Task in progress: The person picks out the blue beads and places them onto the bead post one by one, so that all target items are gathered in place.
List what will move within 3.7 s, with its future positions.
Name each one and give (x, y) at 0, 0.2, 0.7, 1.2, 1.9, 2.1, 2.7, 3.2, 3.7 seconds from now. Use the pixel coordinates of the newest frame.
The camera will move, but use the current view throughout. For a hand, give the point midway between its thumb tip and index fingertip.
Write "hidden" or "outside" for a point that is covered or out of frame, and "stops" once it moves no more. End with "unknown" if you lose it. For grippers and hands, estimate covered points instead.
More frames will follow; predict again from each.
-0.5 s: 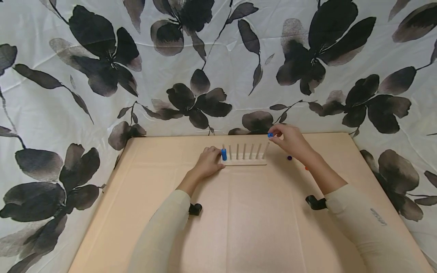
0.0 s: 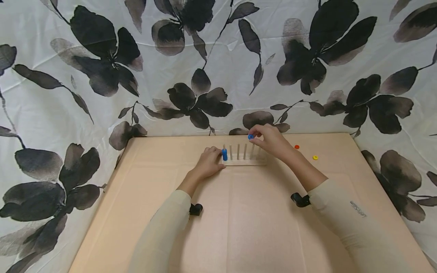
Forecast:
small blue bead: (251, 137) (244, 139) (230, 141) (224, 144) (224, 144) (224, 144) (224, 146) stops
right hand: (249, 139) (242, 141) (227, 143) (222, 145) (222, 146) (222, 146) (223, 144) (230, 142) (240, 138)

